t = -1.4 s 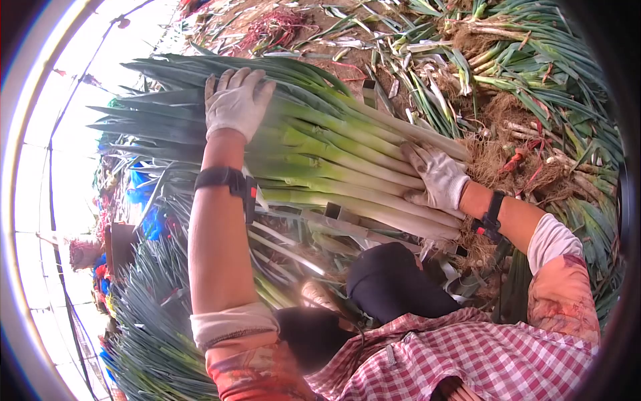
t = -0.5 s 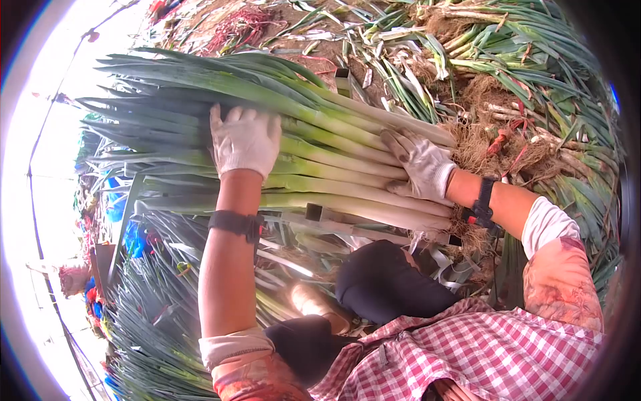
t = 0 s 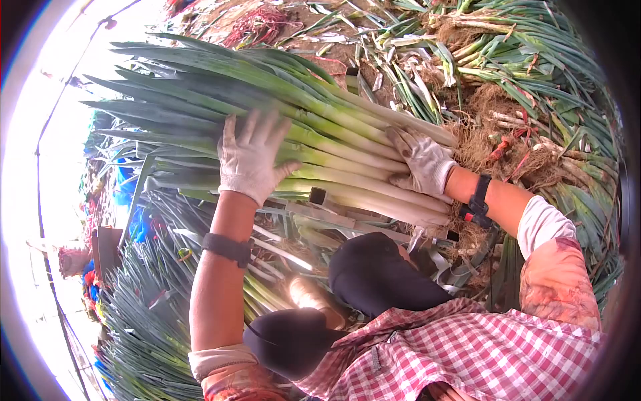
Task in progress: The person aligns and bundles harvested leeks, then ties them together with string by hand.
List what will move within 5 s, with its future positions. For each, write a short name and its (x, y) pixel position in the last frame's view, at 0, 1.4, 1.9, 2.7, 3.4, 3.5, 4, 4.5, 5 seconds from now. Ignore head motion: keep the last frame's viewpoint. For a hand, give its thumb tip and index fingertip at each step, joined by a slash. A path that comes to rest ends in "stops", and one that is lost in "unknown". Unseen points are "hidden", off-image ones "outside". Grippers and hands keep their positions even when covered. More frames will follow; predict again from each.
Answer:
long leek with roots: hidden (246, 324) (242, 322) (199, 310) (210, 299) (204, 292) outside (334, 94) (368, 100)
left hand: (297, 157)/(286, 120) (284, 330)/(282, 329) (272, 329)/(265, 330) (224, 298)/(231, 294) (173, 297)/(181, 276) (138, 311)/(142, 282) (301, 87)/(294, 60) (306, 103)/(288, 86) (327, 87)/(316, 74)
right hand: (394, 177)/(393, 129) (411, 137)/(398, 113) (421, 130)/(413, 103) (235, 328)/(242, 296) (391, 283)/(376, 243) (380, 291)/(362, 238) (459, 49)/(456, 23) (392, 128)/(387, 118) (424, 122)/(415, 116)

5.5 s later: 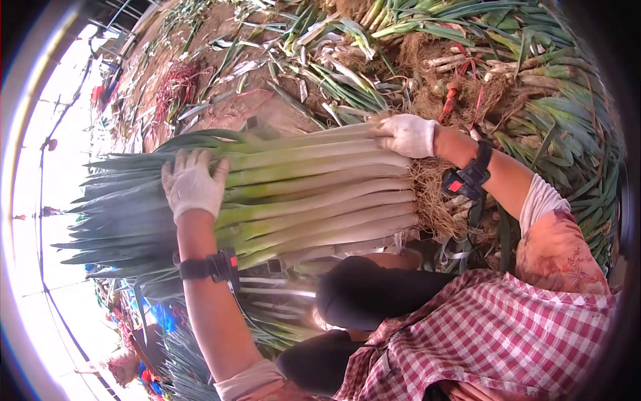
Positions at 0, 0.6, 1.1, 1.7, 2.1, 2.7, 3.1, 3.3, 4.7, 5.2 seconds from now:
long leek with roots: (262, 146) (253, 149) (233, 154) (213, 158) (221, 169) (241, 155) (256, 152) stops
left hand: (223, 160)/(207, 149) (219, 157)/(212, 160) (217, 164)/(211, 153) (231, 211)/(219, 202) (228, 210)/(200, 196) (210, 171)/(198, 171) (207, 170)/(199, 169) stops
right hand: (375, 145)/(366, 134) (376, 156)/(371, 135) (271, 191)/(250, 154) (261, 193)/(241, 143) (272, 200)/(253, 159) (272, 204)/(253, 165) (369, 175)/(359, 138) (370, 175)/(366, 139) (372, 164)/(363, 141) (345, 180)/(336, 148)

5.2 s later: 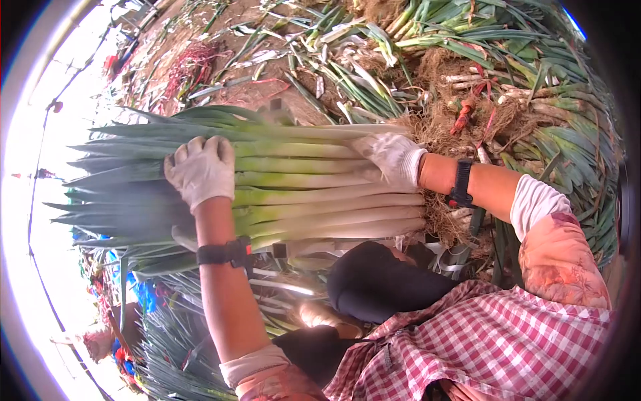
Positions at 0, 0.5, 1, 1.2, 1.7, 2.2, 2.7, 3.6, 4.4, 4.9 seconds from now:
long leek with roots: hidden hidden (252, 398) (252, 398) (249, 393) outside (232, 383) (123, 131) (262, 126) (287, 131)
left hand: (221, 142)/(215, 145) (226, 207)/(205, 183) (270, 362)/(271, 357) (286, 370)/(287, 370) (292, 385)/(292, 390) (266, 390)/(267, 385) (284, 394)/(291, 382) (48, 267)/(47, 225) (242, 139)/(225, 137) (257, 116)/(241, 103)
right hand: (361, 174)/(355, 143) (372, 154)/(359, 132) (367, 127)/(364, 98) (367, 123)/(367, 96) (376, 190)/(370, 162) (259, 348)/(242, 333) (255, 382)/(258, 372) (298, 154)/(220, 100) (371, 138)/(351, 124) (354, 130)/(336, 120)

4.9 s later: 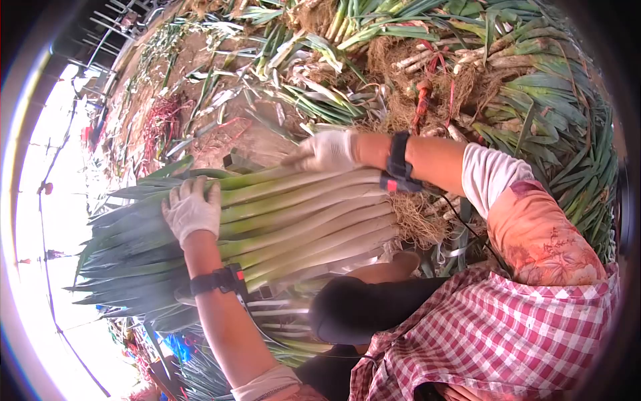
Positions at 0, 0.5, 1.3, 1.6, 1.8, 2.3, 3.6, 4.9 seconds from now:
left hand: (211, 181)/(195, 172) (208, 188)/(195, 183) (201, 191)/(185, 192) (201, 193)/(188, 193) (202, 192)/(189, 193) (201, 193)/(191, 194) (229, 212)/(208, 193) (326, 342)/(323, 340)
right hand: (300, 165)/(283, 158) (354, 152)/(338, 143) (346, 169)/(341, 144) (342, 179)/(342, 151) (345, 182)/(349, 153) (309, 187)/(307, 157) (302, 187)/(299, 165) (314, 235)/(302, 219)

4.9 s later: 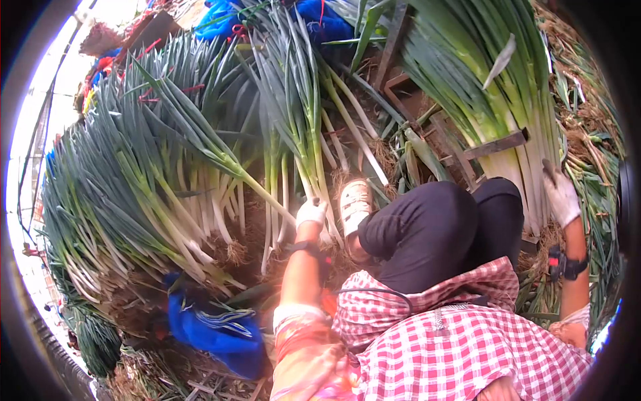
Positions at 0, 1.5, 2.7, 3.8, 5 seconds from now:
long leek with roots: (314, 150) (326, 75) (319, 132) hidden hidden
long leek with roots: (272, 165) (272, 165) (272, 159) (372, 142) (576, 155)
left hand: (327, 204)/(318, 200) (343, 80)/(355, 71) (288, 197)/(276, 190) (447, 205)/(457, 209) (538, 62)/(540, 67)
right hand: (547, 176)/(546, 162) (420, 133)/(416, 106) (448, 138)/(440, 127) (404, 159)/(409, 165) (548, 200)/(551, 167)

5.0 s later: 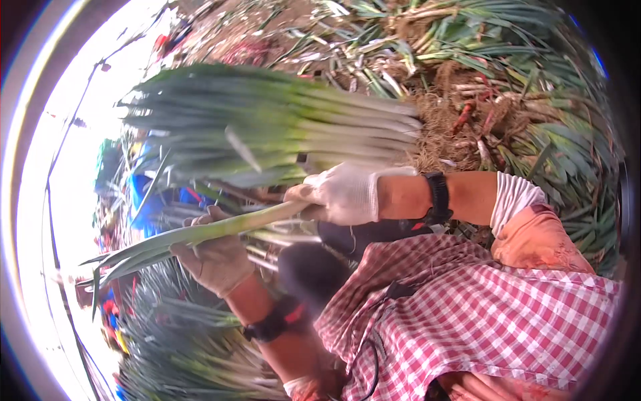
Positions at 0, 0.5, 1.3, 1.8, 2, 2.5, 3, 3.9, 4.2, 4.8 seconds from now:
long leek with roots: (230, 227) outside (321, 76) (306, 76) (310, 78) (319, 80) (296, 69) stops
left hand: (172, 248)/(184, 226) (240, 76)/(225, 57) (282, 77)/(275, 75) (277, 84)/(270, 80) (297, 64)/(291, 48) (317, 103)/(301, 76) (280, 60)/(275, 51) (263, 54)/(261, 54) (268, 72)/(252, 82) (214, 93)/(205, 100)
right hand: (309, 219)/(290, 195) outside (350, 95)/(345, 89) (353, 96)/(348, 97) (351, 97)/(348, 95) (344, 102)/(346, 89) (341, 105)/(345, 88) (341, 105)/(347, 88) (341, 103)/(347, 88) (346, 105)/(347, 86)

